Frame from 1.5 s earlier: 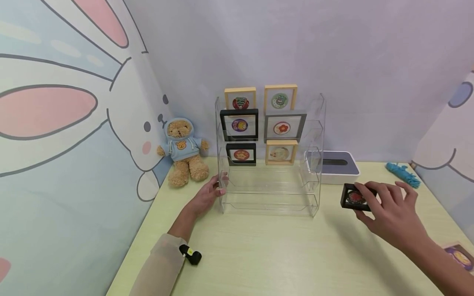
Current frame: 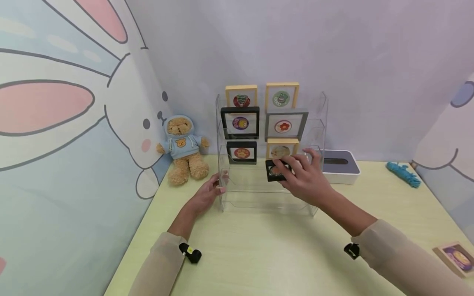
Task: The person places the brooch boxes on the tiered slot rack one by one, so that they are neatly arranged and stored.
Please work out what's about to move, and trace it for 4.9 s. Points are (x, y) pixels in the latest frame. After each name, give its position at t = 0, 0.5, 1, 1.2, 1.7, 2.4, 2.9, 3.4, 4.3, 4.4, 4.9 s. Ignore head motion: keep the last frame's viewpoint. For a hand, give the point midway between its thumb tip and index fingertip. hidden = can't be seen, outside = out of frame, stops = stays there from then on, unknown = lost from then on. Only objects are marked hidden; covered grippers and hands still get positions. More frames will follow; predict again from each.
small black brooch box: (278, 170) (254, 171) (241, 174) (239, 175) (238, 176) (239, 176) stops
right hand: (278, 172) (254, 170) (242, 172) (240, 173) (238, 175) (240, 174) (244, 182) (248, 181) (302, 179) (309, 180) (344, 186)

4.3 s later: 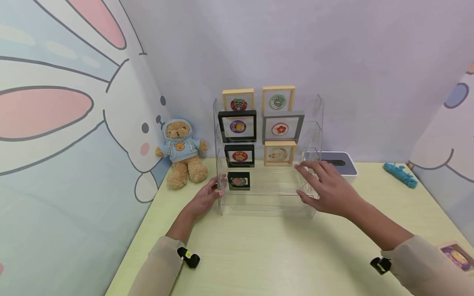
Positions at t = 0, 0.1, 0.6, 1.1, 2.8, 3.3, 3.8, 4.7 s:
wooden box with purple brooch: (458, 257) (458, 257) hidden hidden hidden hidden hidden (406, 198)
right hand: (299, 181) (306, 181) (341, 187) (383, 203) unknown

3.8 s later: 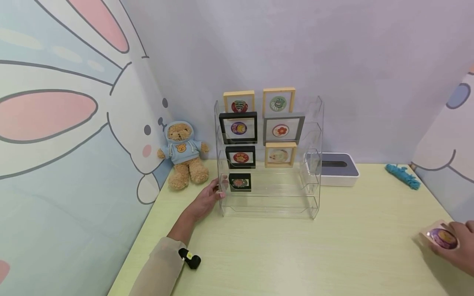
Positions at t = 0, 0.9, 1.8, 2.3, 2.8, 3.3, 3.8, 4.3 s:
wooden box with purple brooch: hidden (407, 199) (349, 177) (313, 174) (284, 174) (272, 176) stops

